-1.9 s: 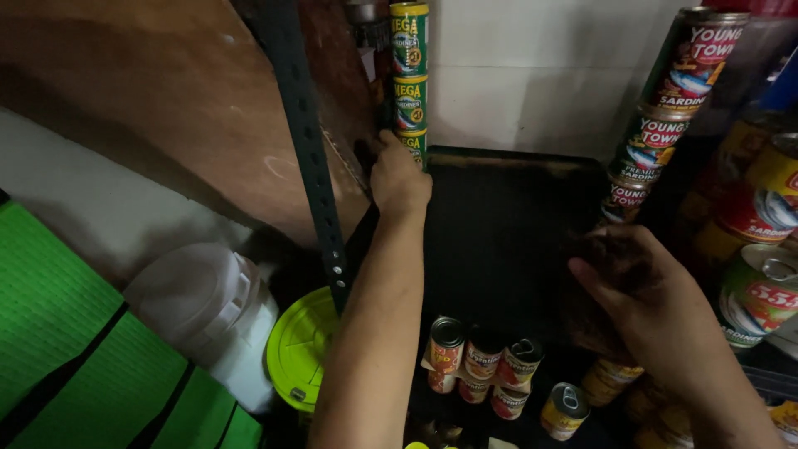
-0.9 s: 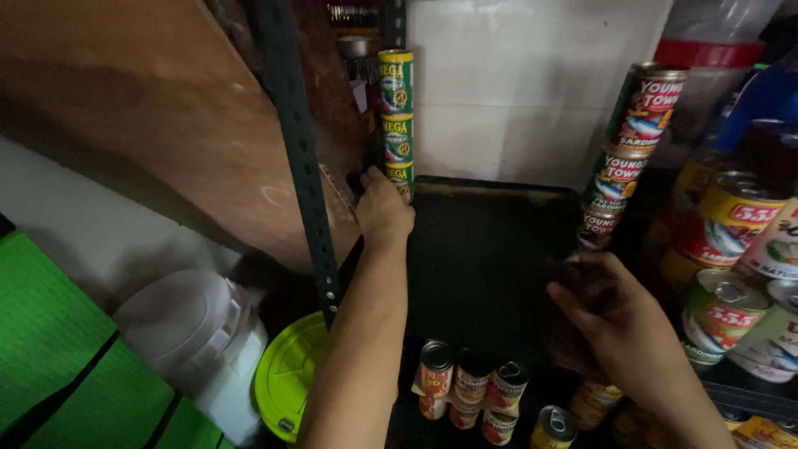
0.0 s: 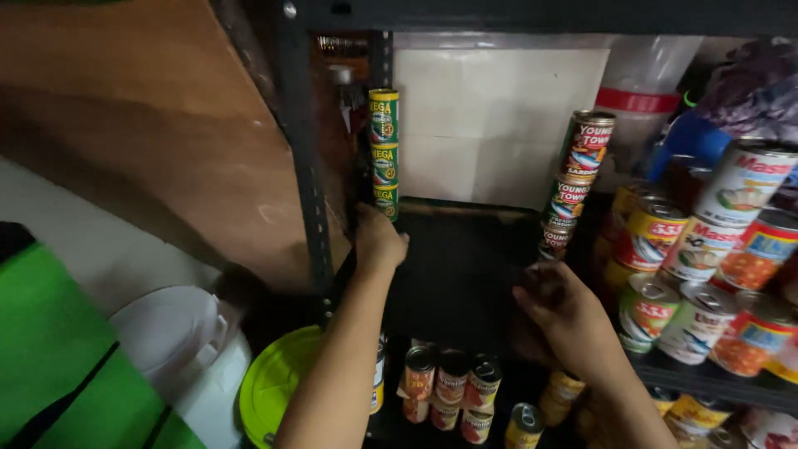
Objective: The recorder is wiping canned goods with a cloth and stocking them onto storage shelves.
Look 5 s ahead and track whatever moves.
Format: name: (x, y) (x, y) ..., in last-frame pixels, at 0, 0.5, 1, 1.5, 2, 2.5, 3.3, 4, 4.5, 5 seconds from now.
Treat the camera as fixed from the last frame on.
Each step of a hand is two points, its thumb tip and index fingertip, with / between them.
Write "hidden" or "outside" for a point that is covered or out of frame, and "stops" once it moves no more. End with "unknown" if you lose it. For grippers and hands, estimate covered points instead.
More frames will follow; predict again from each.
brown cloth: (536, 312) (551, 340) outside outside outside outside outside outside outside outside
left hand: (406, 235)/(361, 204) (516, 414)/(453, 335) outside outside outside outside outside outside outside outside
right hand: (518, 295)/(528, 277) (544, 312)/(548, 297) outside outside outside outside outside outside outside outside

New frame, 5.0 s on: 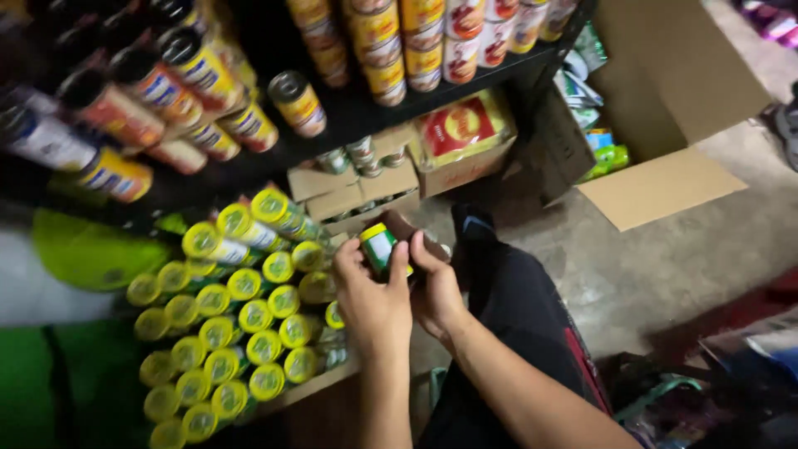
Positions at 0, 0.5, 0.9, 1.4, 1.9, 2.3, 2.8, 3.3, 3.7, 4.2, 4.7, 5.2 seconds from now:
brown cloth: (411, 243) (426, 206) (425, 199) (421, 215) (422, 212) (431, 228) (416, 214) (430, 229) (418, 218) (399, 225) (422, 223) (410, 260)
green and yellow sardine can: (384, 251) (402, 217) (405, 214) (395, 239) (397, 234) (403, 227) (391, 223) (410, 219) (405, 227) (363, 254) (363, 236) (362, 230)
left hand: (405, 241)/(359, 239) (395, 214)/(393, 210) (397, 218)/(383, 208) (390, 221)/(387, 218) (398, 227)/(379, 218) (395, 229)/(378, 217) (432, 220)/(425, 205) (412, 204)/(419, 205) (412, 217)/(365, 207) (336, 247)/(354, 234) (387, 245)/(360, 211) (356, 252)/(364, 204)
right hand: (418, 232)/(385, 217) (433, 194)/(414, 176) (441, 184)/(411, 178) (416, 208)/(397, 200) (426, 200)/(402, 193) (437, 199)/(406, 203) (418, 214)/(401, 202) (437, 208)/(411, 200) (438, 204)/(410, 197) (404, 218)/(397, 195) (414, 219)/(408, 199) (390, 256)/(388, 239)

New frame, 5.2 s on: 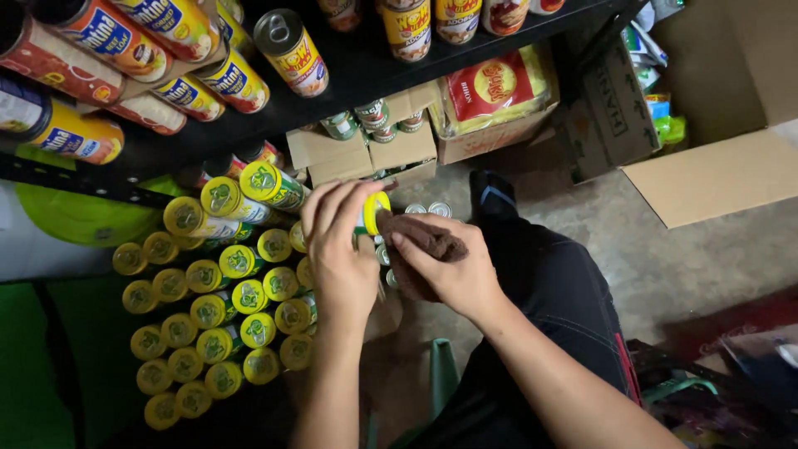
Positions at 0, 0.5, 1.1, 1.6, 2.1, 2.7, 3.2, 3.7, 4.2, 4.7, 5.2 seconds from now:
brown cloth: (421, 247) (429, 223) (424, 250) (436, 235) (455, 213) (442, 222) (453, 220) (446, 254) (464, 222) (448, 198) (431, 190)
green and yellow sardine can: (367, 213) (380, 219) (391, 216) (406, 209) (394, 182) (398, 163) (404, 185) (403, 184) (412, 219) (490, 223) (516, 181)
left hand: (358, 235)/(370, 182) (373, 245)/(393, 187) (388, 225)/(412, 185) (392, 228)/(421, 182) (389, 178)/(387, 159) (402, 159)/(391, 136) (417, 189)/(392, 171) (437, 201)/(380, 153) (451, 233)/(408, 180) (475, 201)/(486, 174) (484, 155)/(524, 149)
right hand: (399, 242)/(398, 221) (410, 225)/(417, 205) (418, 213)/(414, 212) (425, 208)/(432, 213) (454, 191)/(451, 186) (428, 232)/(432, 190) (438, 208)/(437, 198) (434, 219)/(419, 209) (486, 190)/(449, 187) (460, 203)/(452, 214) (487, 215)/(480, 208)

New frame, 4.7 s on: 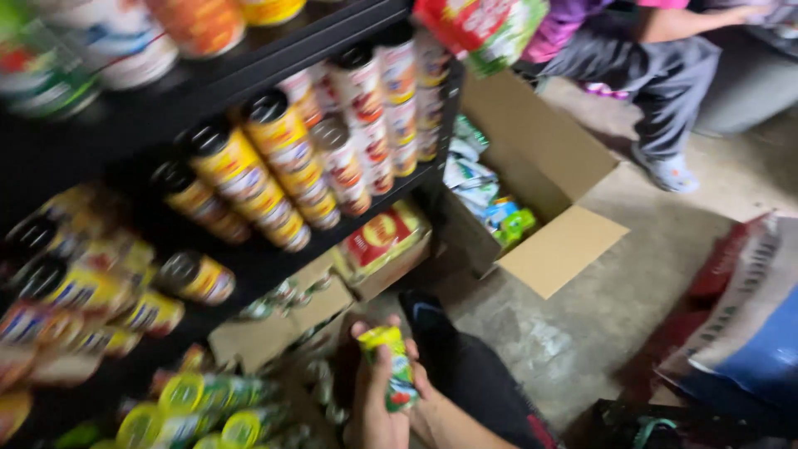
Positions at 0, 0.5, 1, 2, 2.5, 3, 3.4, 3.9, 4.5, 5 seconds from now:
brown cloth: (359, 349) (355, 336) (395, 337) (356, 367) outside outside (353, 413) (341, 446) outside (367, 400)
green and yellow sardine can: (389, 367) (394, 327) (357, 316) (262, 382) outside outside hidden hidden hidden hidden
green and yellow sardine can: outside outside outside outside outside outside outside outside (338, 447) outside
left hand: (373, 352)/(379, 321) (365, 314)/(399, 292) (347, 313)/(348, 277) (295, 376)/(246, 352) outside outside outside/(279, 444) outside outside/(341, 441) outside/(355, 442)
right hand: (373, 348)/(366, 364) (410, 339)/(402, 335) (371, 322)/(364, 317) (335, 370)/(328, 340) outside outside (327, 390)/(325, 379) outside/(313, 439) outside (371, 356)/(356, 360)

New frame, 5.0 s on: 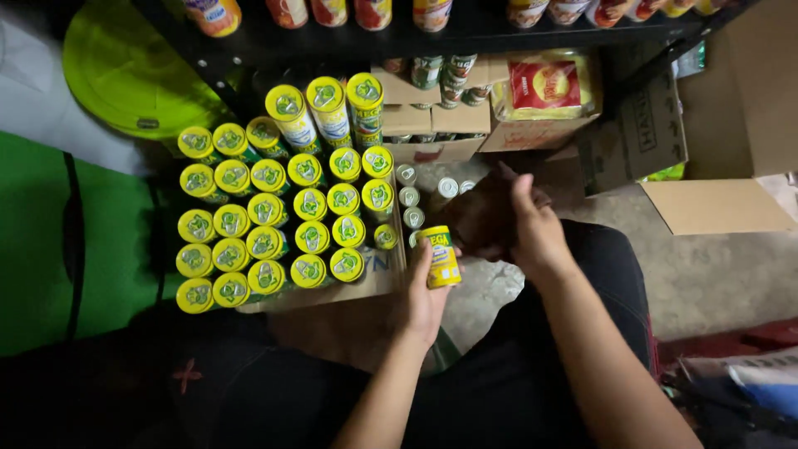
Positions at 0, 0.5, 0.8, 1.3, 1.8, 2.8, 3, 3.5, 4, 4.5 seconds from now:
brown cloth: (484, 215) (412, 270) (415, 261) (407, 266) (394, 284) (470, 174) (535, 155) (583, 181) (507, 214) (501, 209)
green and yellow sardine can: (438, 257) (410, 237) (413, 234) (397, 234) (397, 245) (482, 167) (502, 148) (540, 167) (460, 197) (411, 195)
left hand: (418, 244)/(446, 240) (401, 250)/(423, 232) (412, 261)/(414, 233) (394, 261)/(413, 240) (384, 257)/(421, 238) (446, 219)/(443, 197) (464, 121)/(504, 120) (569, 159)/(538, 135) (483, 186)/(470, 175) (422, 181)/(430, 173)
right hand: (523, 177)/(493, 176) (410, 307)/(403, 257) (410, 287)/(413, 236) (397, 320)/(384, 265) (393, 334)/(377, 280) (459, 223)/(450, 170) (556, 197)/(549, 138) (598, 176)/(576, 144) (523, 215)/(521, 182) (485, 203)/(498, 179)

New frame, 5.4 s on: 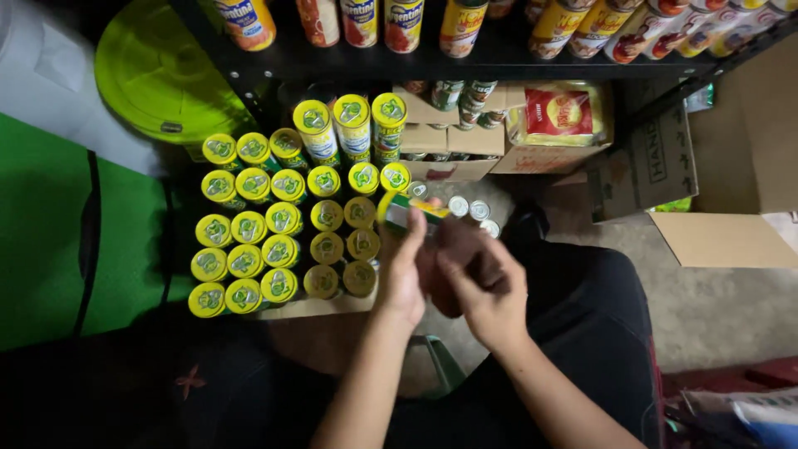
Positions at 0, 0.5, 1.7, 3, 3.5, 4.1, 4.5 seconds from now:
brown cloth: (454, 262) (463, 256) (499, 251) (448, 281) (488, 290) (530, 289) (542, 276)
green and yellow sardine can: (413, 217) (403, 218) (409, 230) hidden (423, 240) (456, 225) (438, 229)
left hand: (417, 216)/(429, 204) (402, 212)/(401, 193) (432, 234)/(413, 200) (451, 262)/(439, 227) (460, 240)/(428, 205) (422, 214)/(457, 201) (412, 217)/(440, 183)
right hand: (453, 249)/(462, 225) (439, 267)/(441, 238) (496, 235)/(488, 221) (443, 287)/(440, 246) (472, 274)/(471, 244) (518, 270)/(508, 259) (527, 250)/(512, 230)

